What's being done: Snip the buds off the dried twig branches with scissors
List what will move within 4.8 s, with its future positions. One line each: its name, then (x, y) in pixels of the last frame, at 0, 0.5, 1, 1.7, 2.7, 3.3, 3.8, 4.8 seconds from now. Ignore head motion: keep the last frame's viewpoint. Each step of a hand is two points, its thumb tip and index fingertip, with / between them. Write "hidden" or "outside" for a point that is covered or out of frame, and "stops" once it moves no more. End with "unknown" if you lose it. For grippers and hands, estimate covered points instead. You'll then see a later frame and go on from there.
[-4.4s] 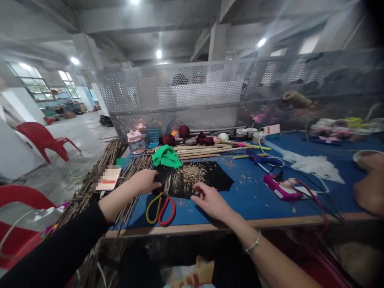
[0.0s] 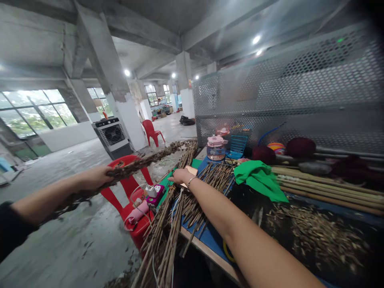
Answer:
red and yellow scissors: (235, 248) (235, 248) (245, 239) (254, 246) (343, 262) (343, 258) (341, 256) (335, 251)
bundle of dried budded twigs: hidden hidden hidden (203, 190) hidden (211, 220) (208, 217) (207, 212)
right hand: (168, 179)/(175, 180) (166, 179)/(171, 176) (255, 258)/(263, 255) (265, 264)/(264, 241) (323, 230)/(322, 269) (311, 223)/(332, 271) unknown

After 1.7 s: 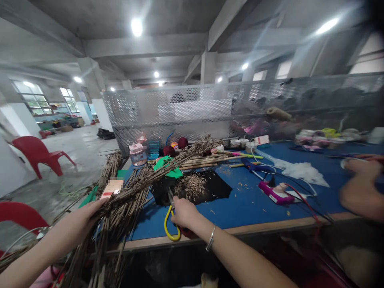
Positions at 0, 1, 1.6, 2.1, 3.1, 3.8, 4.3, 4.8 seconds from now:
red and yellow scissors: (173, 214) (200, 191) (200, 190) (199, 189) (198, 188) (221, 193) (203, 187) (206, 189)
bundle of dried budded twigs: (129, 192) hidden (139, 214) (138, 213) (136, 210) (135, 205) (138, 208) (141, 209)
right hand: (177, 219)/(175, 206) (190, 180)/(194, 199) (187, 179)/(197, 197) unknown

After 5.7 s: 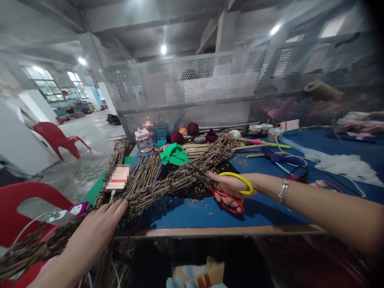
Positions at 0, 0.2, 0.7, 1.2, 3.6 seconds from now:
red and yellow scissors: (223, 187) (221, 189) (209, 188) (206, 187) (205, 191)
left hand: (106, 220)/(127, 204) (107, 219)/(127, 204) (105, 225)/(128, 208) (112, 226)/(131, 211) (128, 223)/(127, 228)
right hand: (209, 171)/(220, 200) (207, 174)/(219, 203) (199, 172)/(204, 196) (196, 172)/(204, 193) (192, 182)/(202, 196)

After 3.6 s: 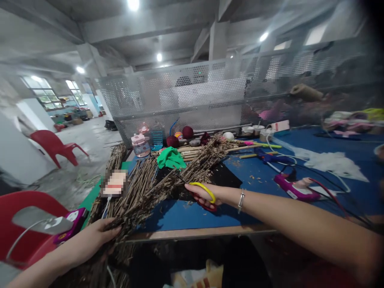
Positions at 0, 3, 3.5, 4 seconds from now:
bundle of dried budded twigs: (135, 210) (85, 218) (93, 213) (98, 200)
left hand: (123, 226)/(122, 232) (103, 178)/(101, 172) (105, 171)/(99, 174) (186, 164)/(182, 156)

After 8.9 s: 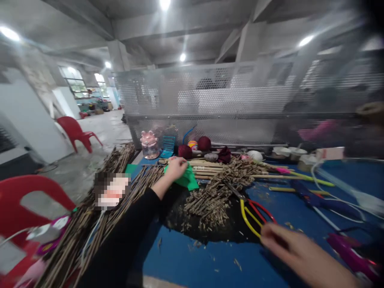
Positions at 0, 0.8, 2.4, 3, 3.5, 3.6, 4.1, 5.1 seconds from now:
red and yellow scissors: (250, 210) (249, 213) (253, 212) (251, 211) (255, 209) (256, 209) (260, 209) (261, 209)
left hand: (186, 165)/(185, 163) (216, 218)/(205, 189) (214, 206)/(202, 180) (189, 192)/(188, 178) (210, 188)/(207, 189) (206, 183)/(203, 184) (222, 191)/(217, 191) (186, 181)/(185, 178)

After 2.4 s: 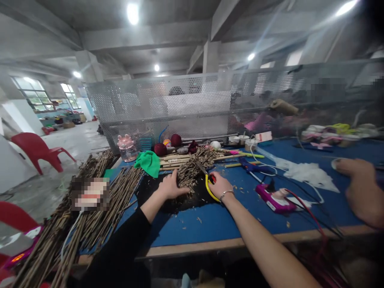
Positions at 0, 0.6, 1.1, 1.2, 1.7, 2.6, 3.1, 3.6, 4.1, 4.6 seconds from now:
red and yellow scissors: (209, 182) (209, 182) (211, 180) (212, 179) (214, 179) (207, 174) (207, 184) (200, 187) (210, 177) (216, 171)
short budded twig sprig: hidden hidden hidden hidden hidden (170, 166) (173, 172) (178, 179) (178, 172) (191, 163)
left hand: (182, 184)/(173, 167) (163, 179)/(162, 168) (179, 172)/(177, 174) (175, 168)/(174, 171) (187, 172)/(185, 174) (157, 168)/(158, 167) (161, 175)/(161, 175) (170, 181)/(171, 183) (165, 180)/(161, 183) (178, 168)/(181, 162)
right hand: (209, 181)/(210, 176) (211, 184)/(209, 179) (211, 180)/(210, 173) (212, 179)/(211, 172) (214, 179)/(213, 171) (195, 169)/(198, 166) (193, 175)/(193, 184) (186, 182)/(195, 187) (203, 166)/(201, 177) (208, 162)/(209, 166)

